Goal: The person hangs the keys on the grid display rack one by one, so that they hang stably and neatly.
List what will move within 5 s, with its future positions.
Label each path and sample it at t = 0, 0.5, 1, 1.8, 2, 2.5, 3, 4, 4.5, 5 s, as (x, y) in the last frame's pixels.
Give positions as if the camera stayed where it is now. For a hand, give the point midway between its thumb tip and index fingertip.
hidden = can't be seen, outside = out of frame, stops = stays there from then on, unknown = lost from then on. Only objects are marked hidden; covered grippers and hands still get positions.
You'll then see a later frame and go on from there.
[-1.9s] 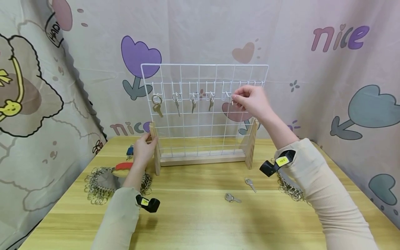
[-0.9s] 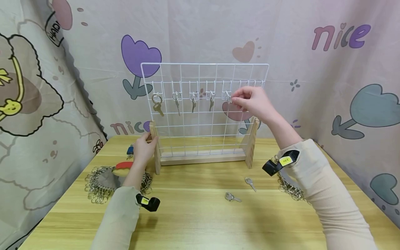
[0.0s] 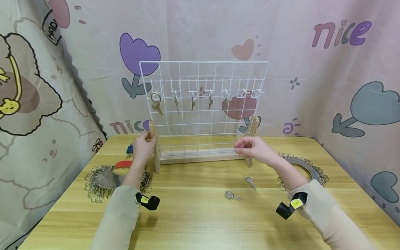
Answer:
broad-headed silver key with ring: (232, 196) (232, 196) (232, 196) (230, 194) (230, 193) (228, 194) (230, 191) (246, 161) (249, 150) (253, 133)
right hand: (232, 151) (230, 180) (227, 195) (226, 197) (226, 197) (225, 197) (227, 191) (242, 157) (248, 143) (251, 125)

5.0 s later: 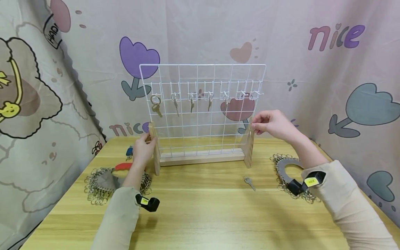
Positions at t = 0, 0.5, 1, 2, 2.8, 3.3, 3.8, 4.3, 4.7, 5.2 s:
broad-headed silver key with ring: (251, 133) (252, 117) (250, 108) (249, 104) (247, 102) (243, 104) stops
right hand: (249, 126) (249, 110) (247, 101) (248, 95) (247, 96) (248, 100) (253, 127) (253, 156) (247, 171) (243, 179)

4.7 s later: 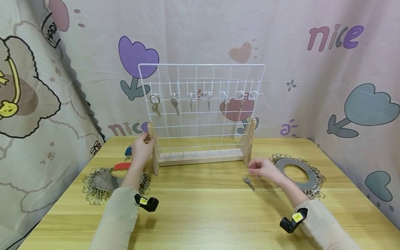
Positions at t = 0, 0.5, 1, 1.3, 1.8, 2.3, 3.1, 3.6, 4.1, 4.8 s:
slim silver key with ring: (248, 183) (248, 183) (249, 183) (249, 181) (250, 169) (258, 151) (262, 128) (264, 112) (262, 103) (257, 104)
left hand: (147, 135) (147, 135) (146, 132) (144, 125) stops
right hand: (246, 171) (242, 179) (242, 179) (244, 176) (249, 164) (257, 143) (262, 118) (264, 102) (262, 92) (261, 98)

